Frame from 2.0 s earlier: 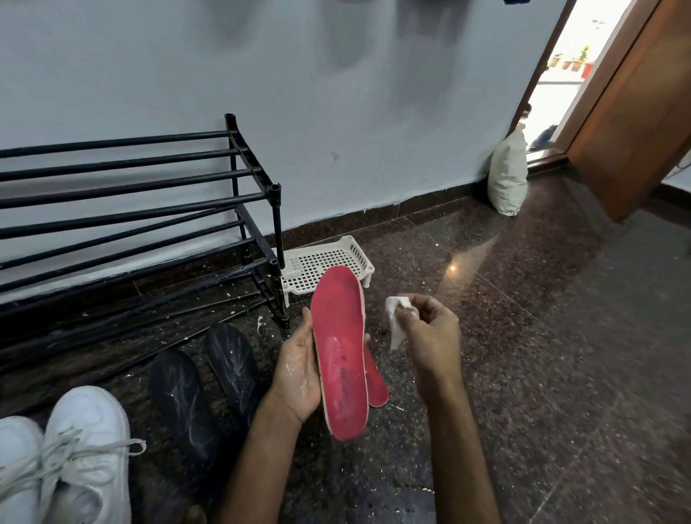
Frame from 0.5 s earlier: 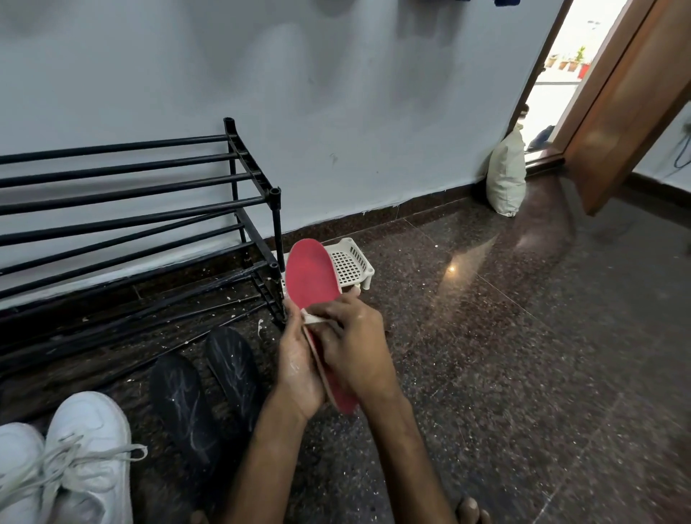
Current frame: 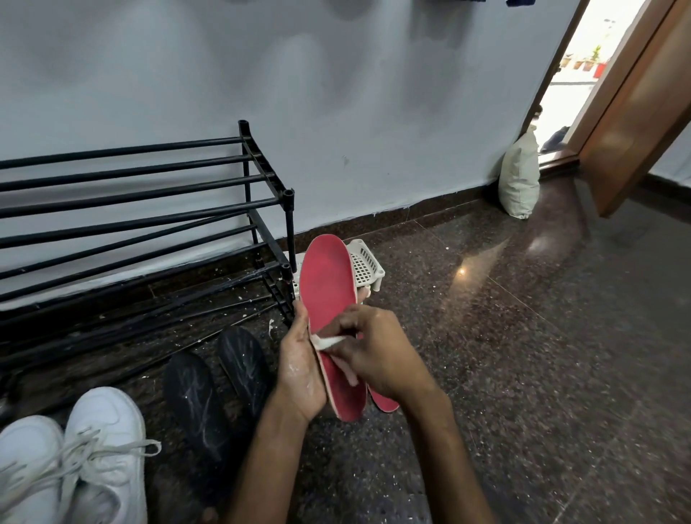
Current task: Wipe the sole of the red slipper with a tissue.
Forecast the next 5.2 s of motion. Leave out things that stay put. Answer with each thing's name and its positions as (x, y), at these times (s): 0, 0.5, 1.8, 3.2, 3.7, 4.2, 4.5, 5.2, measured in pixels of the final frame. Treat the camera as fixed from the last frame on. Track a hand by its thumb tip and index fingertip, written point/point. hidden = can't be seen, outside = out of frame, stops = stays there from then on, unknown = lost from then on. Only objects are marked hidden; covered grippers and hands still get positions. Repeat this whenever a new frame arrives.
red insole: (329, 313) (346, 330) (349, 337) (333, 339) (338, 347) (331, 339) (320, 336) (304, 319)
white tissue: (329, 344) (354, 318) (352, 291) (385, 338) (358, 312) (376, 333) (356, 341) (317, 354)
left hand: (304, 300)/(358, 304) (320, 299)/(375, 305) (330, 299)/(375, 304) (312, 305)/(355, 319) (317, 307)/(359, 322) (305, 306)/(351, 317) (290, 297)/(348, 314) (274, 301)/(341, 294)
right hand: (325, 340)/(321, 336) (358, 319)/(350, 310) (364, 293)/(347, 289) (388, 343)/(376, 333) (363, 311)/(348, 306) (373, 323)/(370, 316) (344, 335)/(346, 325) (318, 355)/(308, 348)

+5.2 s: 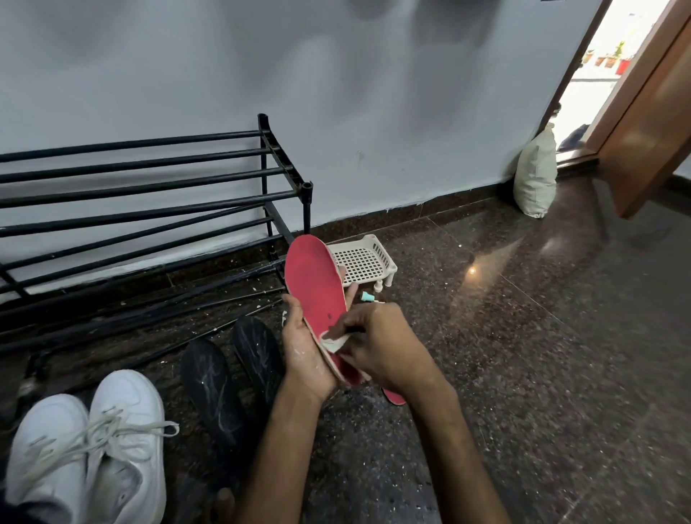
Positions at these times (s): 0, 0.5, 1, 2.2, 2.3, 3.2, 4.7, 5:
red insole: (322, 308) (328, 307) (326, 302) (320, 312) (320, 307) (327, 303) (338, 350) (347, 360)
white tissue: (334, 342) (348, 324) (335, 316) (361, 375) (376, 349) (357, 318) (364, 417) (362, 422)
left hand: (293, 290)/(358, 285) (296, 284)/(363, 284) (296, 290)/(361, 293) (289, 291)/(345, 286) (287, 287)/(343, 284) (299, 284)/(356, 284) (317, 335)/(342, 332) (326, 349)/(353, 352)
right hand: (335, 343)/(325, 336) (346, 324)/(344, 320) (343, 318)/(330, 309) (367, 377)/(350, 373) (377, 354)/(368, 345) (355, 302)/(357, 296) (372, 387)/(358, 401) (368, 391)/(358, 407)

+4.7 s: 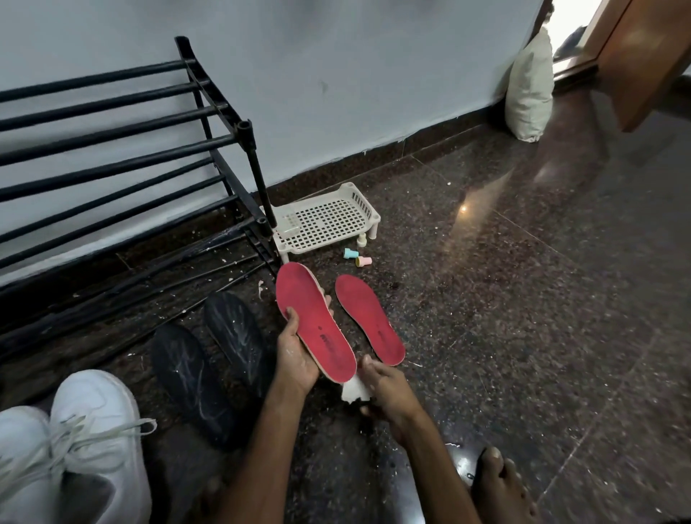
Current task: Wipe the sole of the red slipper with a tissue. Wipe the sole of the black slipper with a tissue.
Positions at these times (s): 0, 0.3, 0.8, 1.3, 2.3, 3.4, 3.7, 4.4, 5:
red insole: (315, 323) (330, 325) (344, 322) (343, 338) stops
white tissue: (354, 390) (353, 393) (353, 390) (372, 398) (336, 355) (460, 308) (524, 417) (482, 327) (466, 279)
black insole: (240, 341) (240, 341) (240, 341) (240, 341) (294, 344) (468, 368) (466, 349) (428, 323) (469, 376)
left hand: (292, 307)/(321, 300) (308, 319)/(338, 318) (314, 328)/(314, 331) (312, 337)/(302, 331) (284, 363)/(290, 357) (415, 253)/(469, 256) (425, 257)/(470, 251) (361, 248)/(426, 240) (425, 268)/(481, 271)
right hand: (359, 357)/(346, 373) (356, 360)/(348, 377) (360, 366)/(365, 372) (375, 375)/(380, 377) (328, 369)/(325, 368) (466, 297)/(483, 295) (518, 403)/(532, 409) (490, 327)/(499, 319) (483, 278)/(489, 270)

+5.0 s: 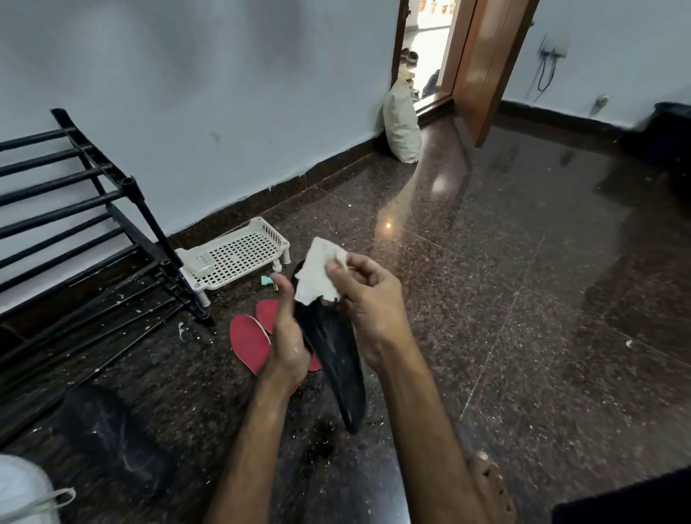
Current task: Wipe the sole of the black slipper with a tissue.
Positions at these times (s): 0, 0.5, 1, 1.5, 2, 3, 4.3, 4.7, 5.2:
white tissue: (317, 272) (397, 313) (302, 283) (314, 300) (322, 278) (299, 326) (378, 290) (329, 310) (335, 289)
black insole: (334, 344) (327, 362) (337, 395) (325, 381) (324, 382) (298, 389) (303, 384) (305, 373) (297, 352)
left hand: (283, 269)/(338, 266) (264, 266)/(322, 268) (277, 268)/(339, 271) (269, 273)/(336, 274) (265, 272)/(338, 283) (240, 272)/(332, 280) (248, 273)/(334, 287) (218, 275)/(295, 267) (251, 277)/(313, 279)
right hand: (328, 269)/(333, 262) (398, 300)/(402, 300) (306, 292)/(301, 291) (318, 301)/(318, 303) (325, 277)/(323, 281) (303, 321)/(303, 324) (379, 278)/(379, 274) (311, 303)/(313, 308) (333, 282)/(332, 276)

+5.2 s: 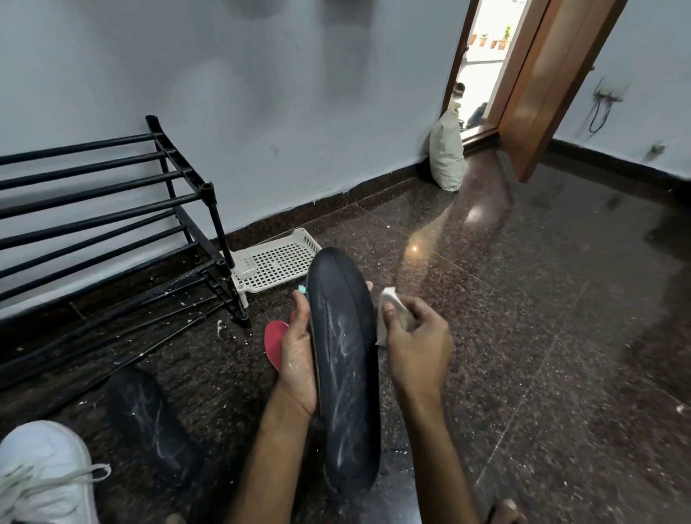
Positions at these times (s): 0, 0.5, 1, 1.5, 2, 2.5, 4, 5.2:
white tissue: (389, 311) (342, 309) (355, 264) (372, 255) (352, 277) (362, 290) (399, 242) (392, 278)
black insole: (345, 367) (335, 379) (336, 363) (351, 352) (354, 356) (355, 355) (360, 348) (354, 319)
left hand: (313, 289)/(366, 297) (315, 290)/(372, 303) (302, 278)/(371, 290) (320, 260)/(392, 267) (328, 254)/(406, 272) (325, 253)/(403, 265) (321, 251)/(399, 267) (296, 252)/(364, 256)
right hand: (389, 304)/(387, 298) (345, 307)/(341, 305) (361, 267)/(349, 266) (398, 267)/(371, 252) (381, 304)/(355, 282) (389, 306)/(362, 296) (419, 264)/(402, 244) (375, 288)/(378, 297)

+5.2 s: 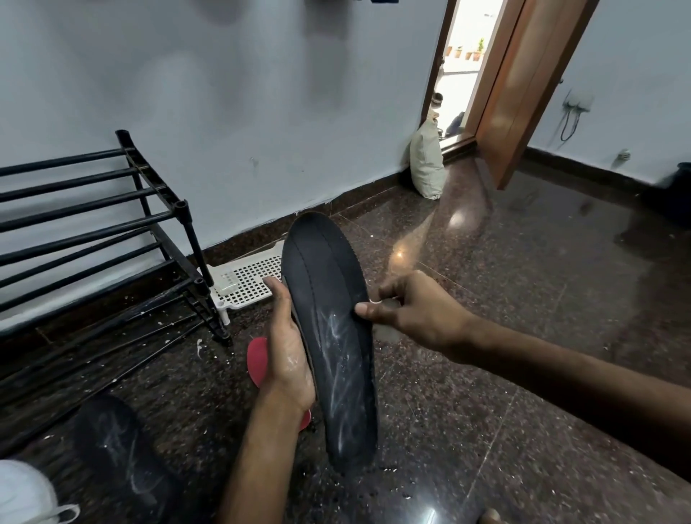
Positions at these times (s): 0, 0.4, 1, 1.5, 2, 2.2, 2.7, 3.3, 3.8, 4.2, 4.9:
white tissue: (374, 297) (379, 219) (374, 247) (376, 282) (326, 274) (300, 293) (329, 303) (314, 328) (335, 293) (324, 282) (324, 279)
black insole: (336, 340) (361, 332) (346, 342) (342, 317) (325, 321) (319, 334) (316, 317) (315, 313) (319, 315) (328, 327) (316, 308)
left hand: (274, 274)/(345, 275) (298, 271)/(337, 270) (279, 273)/(311, 285) (272, 276)/(326, 268) (266, 283)/(329, 269) (270, 284)/(338, 278) (265, 275)/(341, 274) (262, 280)/(334, 274) (263, 274)/(337, 270) (270, 276)/(342, 274) (253, 275)/(318, 265)
right hand: (356, 309)/(361, 317) (360, 221)/(367, 215) (366, 232)/(370, 228) (355, 278)/(363, 288) (337, 274)/(333, 273) (306, 300)/(306, 301) (337, 301)/(338, 301) (316, 320)/(316, 321) (341, 288)/(342, 288) (336, 284)/(327, 281) (338, 280)/(331, 280)

